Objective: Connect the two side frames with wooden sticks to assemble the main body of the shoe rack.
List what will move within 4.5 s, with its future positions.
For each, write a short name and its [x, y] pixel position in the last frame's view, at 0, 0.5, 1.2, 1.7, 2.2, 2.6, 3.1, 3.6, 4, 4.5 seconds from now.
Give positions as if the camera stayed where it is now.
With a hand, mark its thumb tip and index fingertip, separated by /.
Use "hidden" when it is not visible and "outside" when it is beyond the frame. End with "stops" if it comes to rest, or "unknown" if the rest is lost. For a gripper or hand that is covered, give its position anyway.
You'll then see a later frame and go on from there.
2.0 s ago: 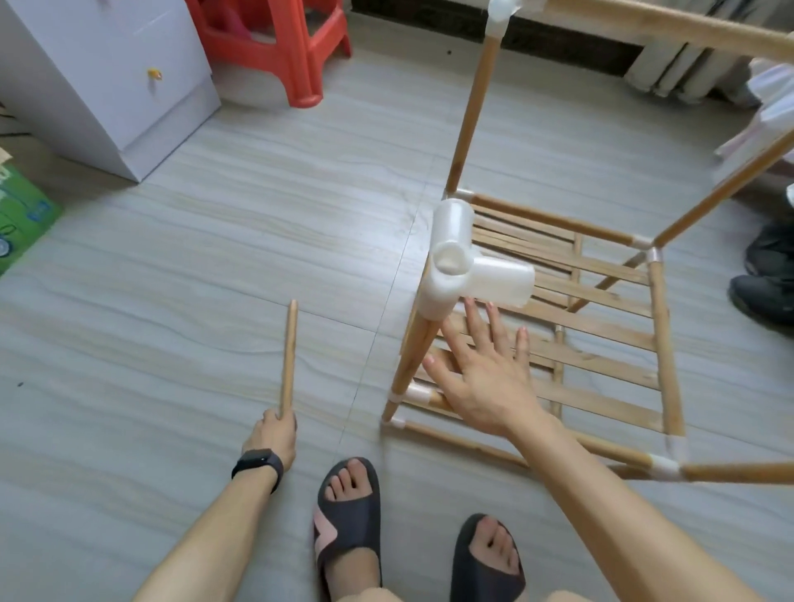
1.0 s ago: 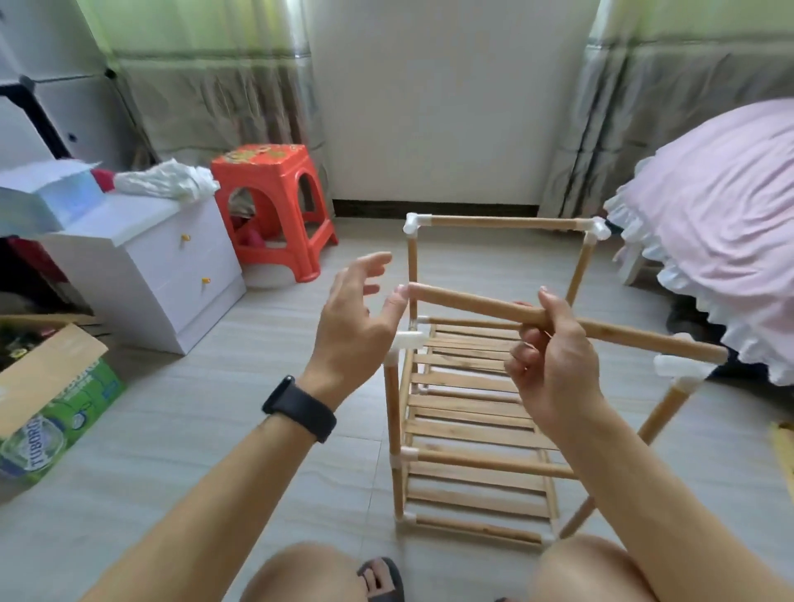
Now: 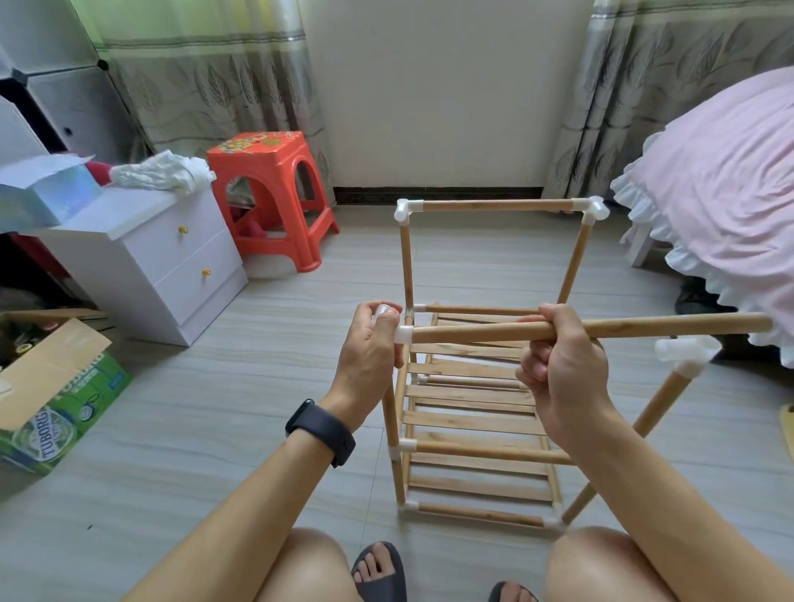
wooden stick: [586, 329] [556, 335] [542, 333] [536, 332] [538, 337] [531, 345] [520, 344] [520, 344] [518, 339] [526, 336]
wooden shoe rack frame with white connectors: [484, 379] [484, 379] [484, 379] [484, 379] [484, 379] [484, 379] [484, 379] [506, 383] [507, 373] [484, 386]
left hand: [391, 305]/[399, 310] [386, 308]/[397, 311] [660, 337]/[664, 289] [693, 348]/[658, 335] [683, 348]/[645, 340] [671, 360]/[632, 353] [672, 368]/[642, 353] [395, 301]/[404, 300] [383, 315]/[402, 305] [393, 298]/[405, 298]
right hand: [537, 304]/[519, 322] [504, 310]/[498, 332] outside/[758, 344] [706, 328]/[679, 376] [716, 331]/[686, 368] [715, 333]/[693, 375] [702, 333]/[682, 377] [675, 327]/[651, 336] [652, 332]/[666, 354] [601, 301]/[612, 290]

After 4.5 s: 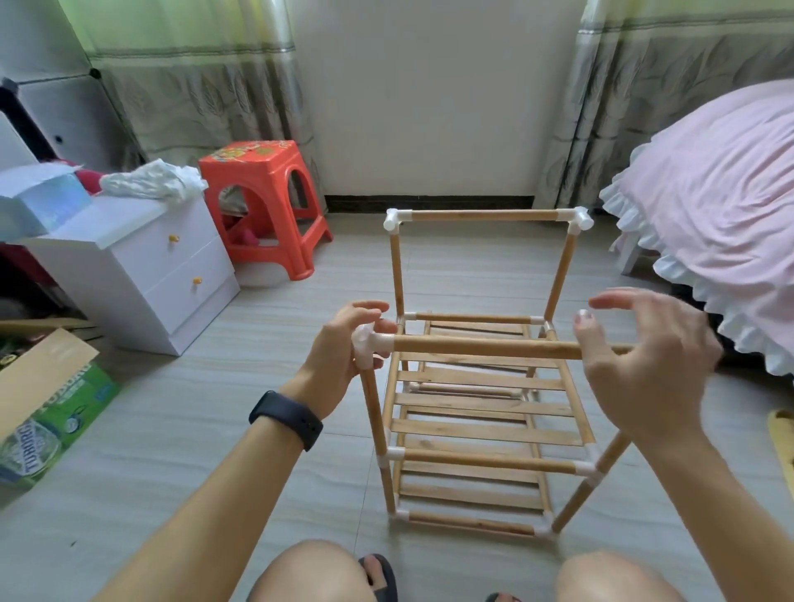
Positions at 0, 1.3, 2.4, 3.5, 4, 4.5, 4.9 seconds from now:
wooden stick: [511, 349] [511, 349] [370, 326] hidden hidden hidden hidden
wooden shoe rack frame with white connectors: [484, 387] [484, 387] [377, 373] stops
slatted wooden shelf panel: hidden [476, 347] [476, 347] [476, 347] [476, 347] [495, 339] [556, 370]
left hand: [380, 311]/[392, 311] [335, 334]/[342, 357] [243, 317]/[250, 327] [533, 440]/[529, 421] [538, 393]/[518, 375] [554, 366]/[552, 367] [587, 431]/[587, 426]
right hand: [584, 315]/[595, 304] [645, 351]/[669, 344] [481, 291]/[480, 323] [588, 483]/[591, 463] [563, 476]/[574, 453] [565, 482]/[577, 455] [620, 426]/[601, 444]

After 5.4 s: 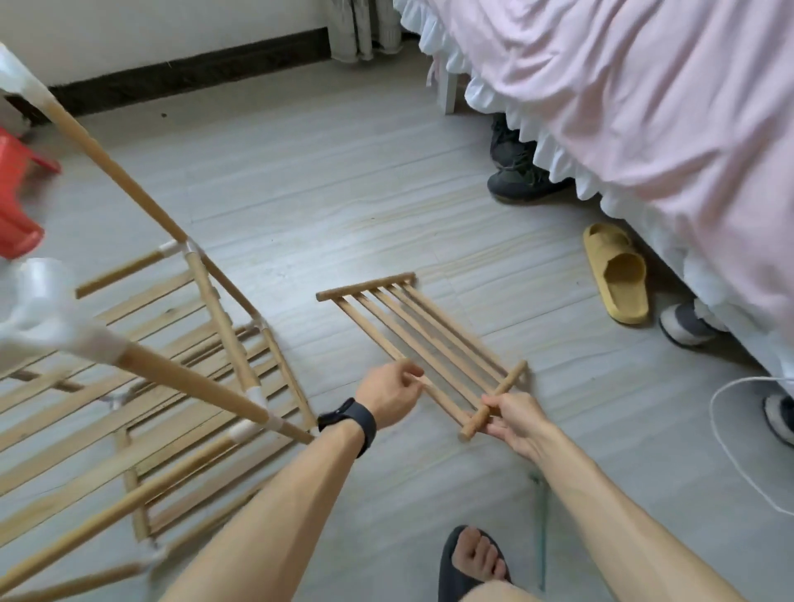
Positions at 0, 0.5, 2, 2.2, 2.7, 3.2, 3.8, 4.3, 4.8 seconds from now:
slatted wooden shelf panel: [424, 348] [463, 139] outside outside [63, 114] [67, 122] [54, 120] [23, 120] [25, 111]
left hand: [421, 379]/[423, 374] [304, 84]/outside outside outside outside outside outside outside outside
right hand: [482, 404]/[480, 401] [565, 289]/[552, 292] outside [11, 203]/outside [334, 161]/[311, 192] [352, 151]/[322, 196] [340, 137]/[322, 168] [386, 142]/[338, 229] [312, 112]/[337, 185]

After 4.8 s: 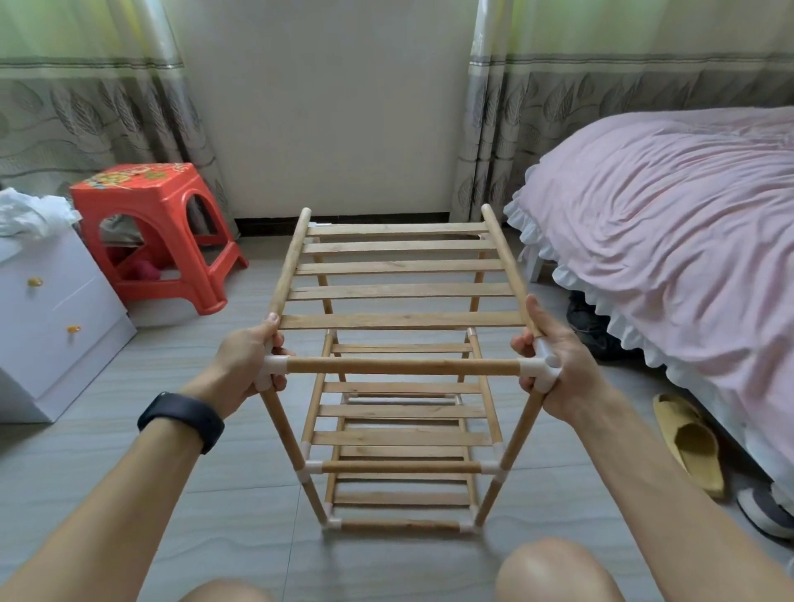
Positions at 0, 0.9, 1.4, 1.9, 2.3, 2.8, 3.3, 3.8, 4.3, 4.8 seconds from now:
wooden stick: [403, 366] [384, 361] [391, 362] [399, 359] [394, 362] [399, 356] [412, 350] [412, 346] [499, 332] [513, 277]
wooden shoe rack frame with white connectors: [402, 401] [409, 410] [421, 411] [426, 411] [425, 401] [410, 398] [409, 397] [410, 396] [416, 396] [398, 412]
slatted wooden shelf panel: [399, 269] [422, 273] [434, 272] [435, 273] [428, 270] [414, 266] [412, 271] [411, 272] [407, 275] [400, 287]
left hand: [277, 311]/[285, 342] [551, 373]/[516, 363] [549, 359]/[518, 372] [554, 359]/[522, 360] [348, 359]/[342, 287] [341, 343]/[336, 311] [352, 341]/[339, 318] [338, 333]/[343, 309] [456, 352]/[423, 363] [294, 320]/[301, 344]
right hand: [526, 294]/[520, 321] [522, 342]/[504, 356] [523, 327]/[518, 352] [525, 328]/[516, 354] [527, 318]/[551, 305] [458, 353]/[466, 323] [472, 345]/[478, 323] [489, 340]/[497, 328] [548, 300]/[533, 262] [474, 327]/[462, 344]

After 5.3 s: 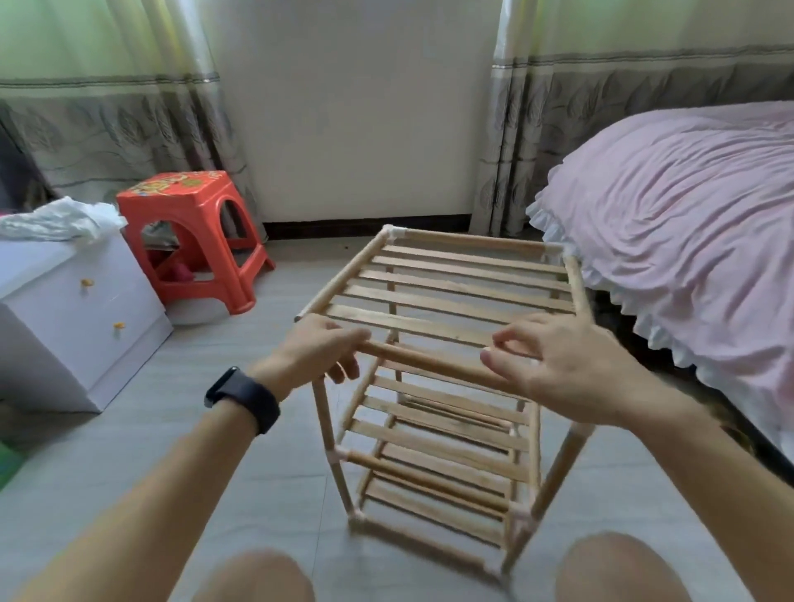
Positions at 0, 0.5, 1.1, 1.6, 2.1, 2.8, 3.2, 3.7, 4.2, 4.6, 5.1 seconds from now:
wooden stick: [474, 242] [451, 230] [451, 230] [451, 230] [451, 230] [451, 230] [473, 229] stops
wooden shoe rack frame with white connectors: [440, 422] [451, 394] [451, 394] [451, 394] [451, 394] [451, 394] [450, 401] [460, 398] stops
slatted wooden shelf panel: [453, 292] [473, 282] [470, 280] [467, 273] [466, 274] [469, 280] [452, 280] stops
left hand: [372, 326]/[364, 359] [349, 308]/[363, 327] [349, 307]/[372, 330] [340, 290]/[365, 312] [344, 310]/[371, 333] [337, 312]/[361, 333] [323, 289]/[313, 302] [566, 385]/[530, 370] [582, 384]/[546, 365] [587, 381]/[546, 366] [583, 367]/[546, 353]
right hand: [481, 348]/[486, 338] [498, 320]/[499, 309] [392, 310]/[415, 321] [389, 294]/[411, 298] [391, 293]/[410, 305] [382, 306]/[402, 319] [536, 267]/[541, 252] [558, 334]/[540, 355] [563, 324]/[543, 342] [573, 333]/[550, 348] [580, 341]/[550, 355]

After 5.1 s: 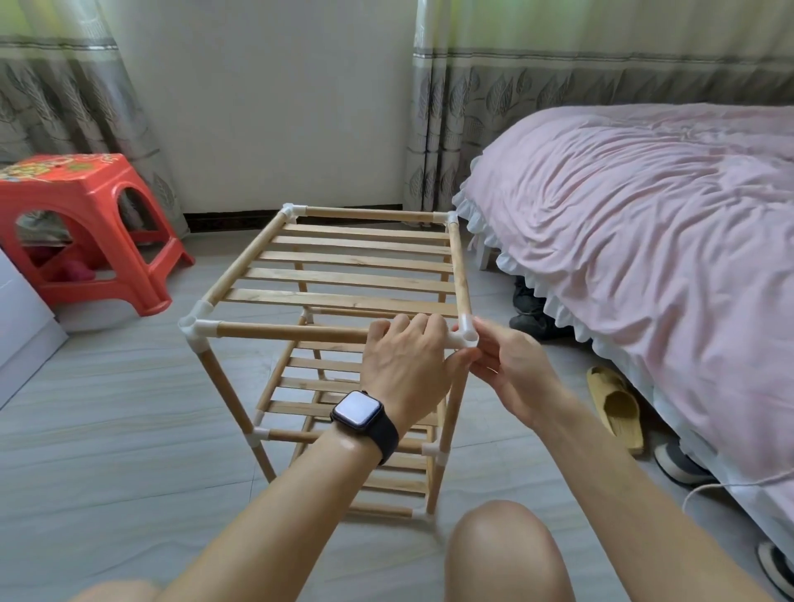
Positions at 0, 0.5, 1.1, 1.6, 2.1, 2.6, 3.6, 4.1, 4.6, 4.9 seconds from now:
wooden stick: [371, 213] [371, 205] [338, 206] stops
small green hammer: hidden hidden hidden hidden hidden hidden hidden [546, 599] [516, 534] [527, 389]
left hand: [471, 343]/[441, 333] [283, 344]/[279, 280] [278, 325]/[277, 301] [280, 312]/[279, 293] [276, 309]/[273, 296] [293, 321]/[279, 273] [318, 277]/[318, 249] [406, 416]/[399, 386] [404, 419]/[399, 393] [416, 405]/[430, 373]
right hand: [471, 320]/[446, 334] [386, 350]/[419, 284] [418, 321]/[419, 298] [420, 315]/[416, 287] [436, 302]/[423, 296] [395, 325]/[411, 288] [464, 242]/[460, 236] [529, 601]/[552, 599] [550, 525]/[554, 536] [544, 409]/[540, 447]

